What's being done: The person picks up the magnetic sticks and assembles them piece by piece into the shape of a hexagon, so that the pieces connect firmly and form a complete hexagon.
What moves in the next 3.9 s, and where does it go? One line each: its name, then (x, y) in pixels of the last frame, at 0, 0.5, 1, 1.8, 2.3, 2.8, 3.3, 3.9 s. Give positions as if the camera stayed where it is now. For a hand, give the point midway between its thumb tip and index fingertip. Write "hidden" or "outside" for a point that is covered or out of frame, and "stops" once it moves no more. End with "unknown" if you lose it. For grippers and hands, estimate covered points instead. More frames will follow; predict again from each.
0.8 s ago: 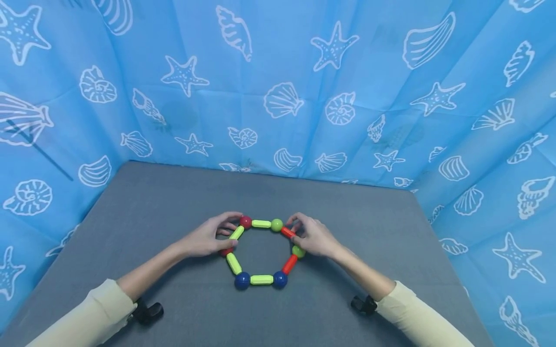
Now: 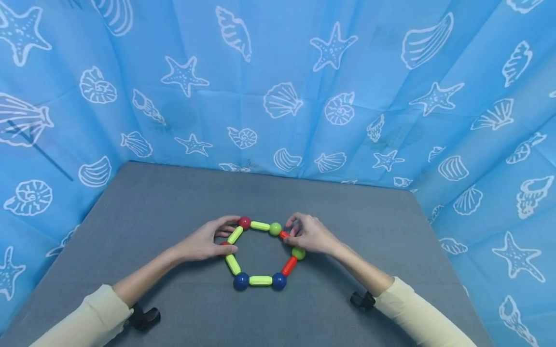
hexagon of colored magnetic sticks and balls: (261, 253) (261, 253) (260, 253) (267, 244) stops
left hand: (244, 232) (243, 233) (239, 237) (249, 230) (256, 222) (259, 220) (257, 223) (250, 233)
right hand: (292, 236) (291, 238) (297, 246) (297, 236) (294, 224) (292, 222) (295, 221) (305, 235)

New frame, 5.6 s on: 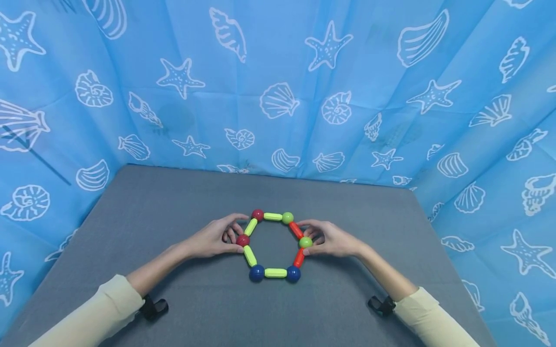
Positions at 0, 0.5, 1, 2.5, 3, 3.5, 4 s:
hexagon of colored magnetic sticks and balls: (275, 244) (274, 244) (274, 245) (274, 247) (273, 240) (272, 231) hidden
left hand: (252, 233) (250, 234) (259, 222) (255, 235) (251, 228) (247, 219) unknown
right hand: (306, 238) (308, 238) (297, 224) (300, 231) (301, 229) (303, 222) unknown

